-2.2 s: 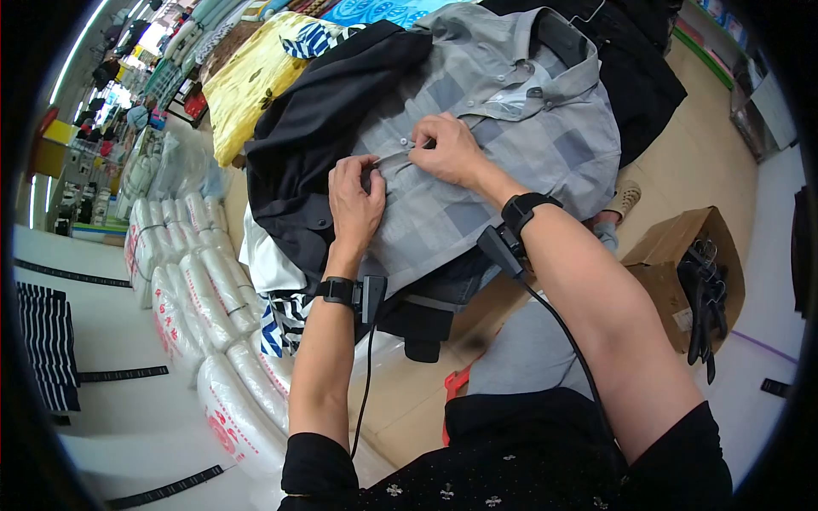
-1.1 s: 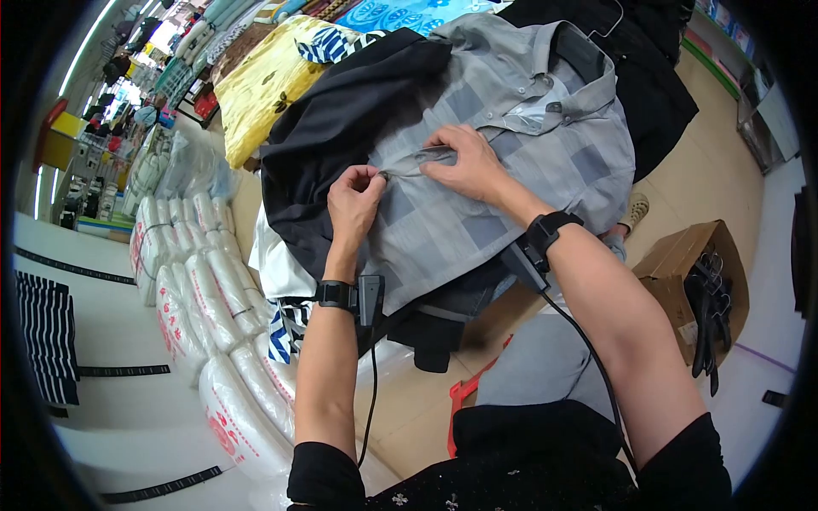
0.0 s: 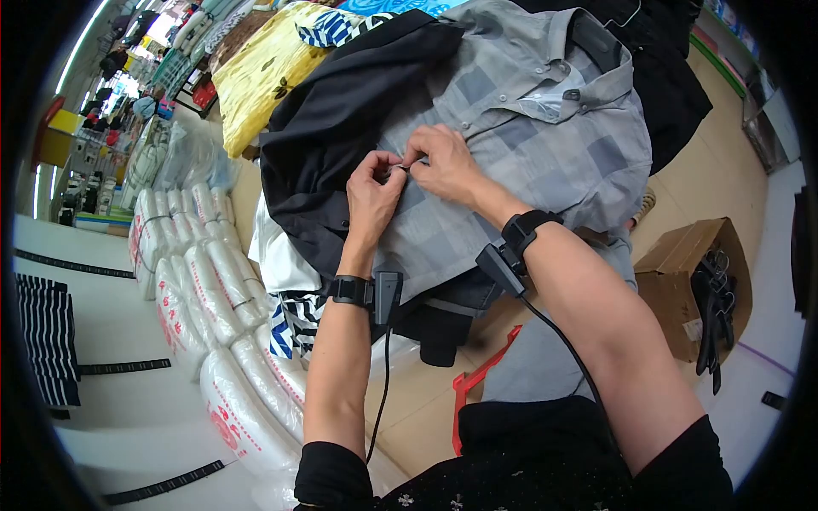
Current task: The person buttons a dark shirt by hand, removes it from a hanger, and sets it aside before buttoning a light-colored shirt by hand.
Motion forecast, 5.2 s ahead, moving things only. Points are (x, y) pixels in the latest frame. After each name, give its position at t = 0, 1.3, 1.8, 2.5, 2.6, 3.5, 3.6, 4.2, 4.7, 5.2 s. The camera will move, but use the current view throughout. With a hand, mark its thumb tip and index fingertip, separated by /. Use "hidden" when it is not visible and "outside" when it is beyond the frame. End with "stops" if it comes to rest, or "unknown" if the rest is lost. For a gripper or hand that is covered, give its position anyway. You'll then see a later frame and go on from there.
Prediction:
left hand: (399, 169)/(396, 161) (395, 167)/(391, 166) (394, 177)/(392, 169) (363, 194)/(357, 185) (362, 192)/(357, 188) (363, 191)/(356, 188) (362, 190)/(356, 189) (373, 191)/(367, 189) stops
right hand: (412, 164)/(408, 160) (406, 171)/(406, 160) (409, 171)/(412, 161) (409, 173)/(412, 163) (409, 173)/(413, 163) (410, 175)/(413, 165) (409, 174)/(413, 165) (409, 174)/(412, 164) (409, 177)/(413, 166) (413, 181)/(413, 169)

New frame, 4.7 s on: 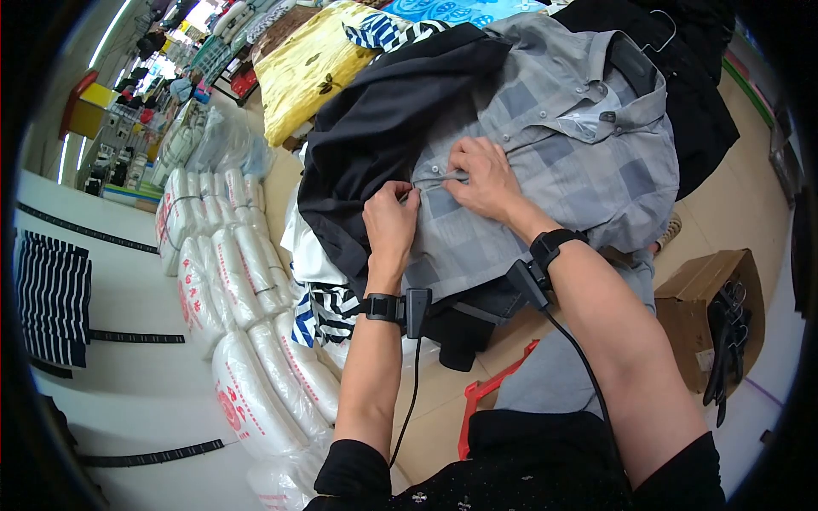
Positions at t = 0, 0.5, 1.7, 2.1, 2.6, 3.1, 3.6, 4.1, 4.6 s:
left hand: (415, 190)/(405, 187) (415, 189)/(404, 187) (406, 197)/(402, 193) (409, 194)/(405, 187) (418, 192)/(412, 187) (417, 188)/(408, 185) (416, 189)/(409, 185) (413, 188)/(409, 184) (397, 180)/(393, 178)

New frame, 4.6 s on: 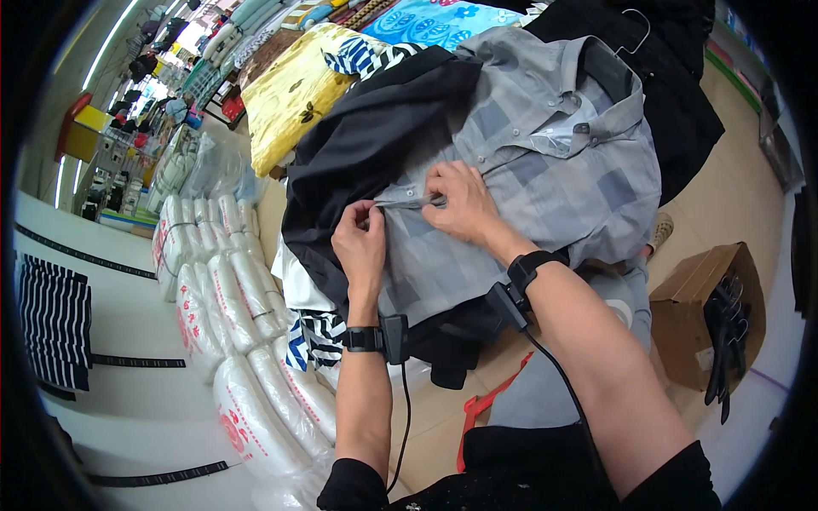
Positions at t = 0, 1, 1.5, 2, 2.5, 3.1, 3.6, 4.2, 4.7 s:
left hand: (376, 208)/(372, 207) (384, 216)/(377, 211) (382, 205)/(378, 204) (382, 207)/(381, 204) (379, 207)/(381, 206) (380, 211)/(384, 212) (389, 225)/(384, 218) (409, 265)/(396, 242) (410, 265)/(398, 247)
right hand: (430, 208)/(431, 200) (430, 208)/(431, 198) (428, 206)/(431, 196) (423, 214)/(419, 193) (390, 217)/(382, 203) (389, 218)/(391, 209) (397, 219)/(398, 210) (447, 262)/(433, 227) (597, 240)/(604, 210)

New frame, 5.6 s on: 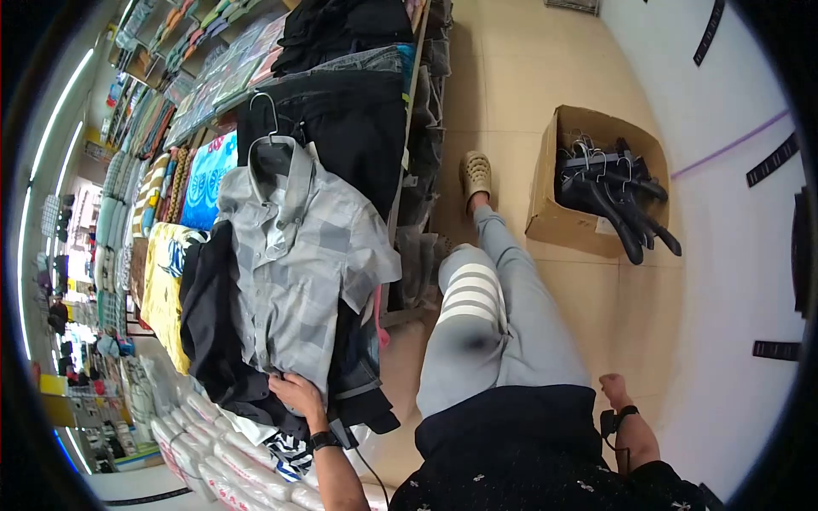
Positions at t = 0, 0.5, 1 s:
left hand: (285, 375)/(274, 373) (266, 346)/(234, 331) (313, 199)/(291, 200)
right hand: (600, 380)/(599, 383) (590, 358)/(589, 365) (598, 379)/(596, 384)

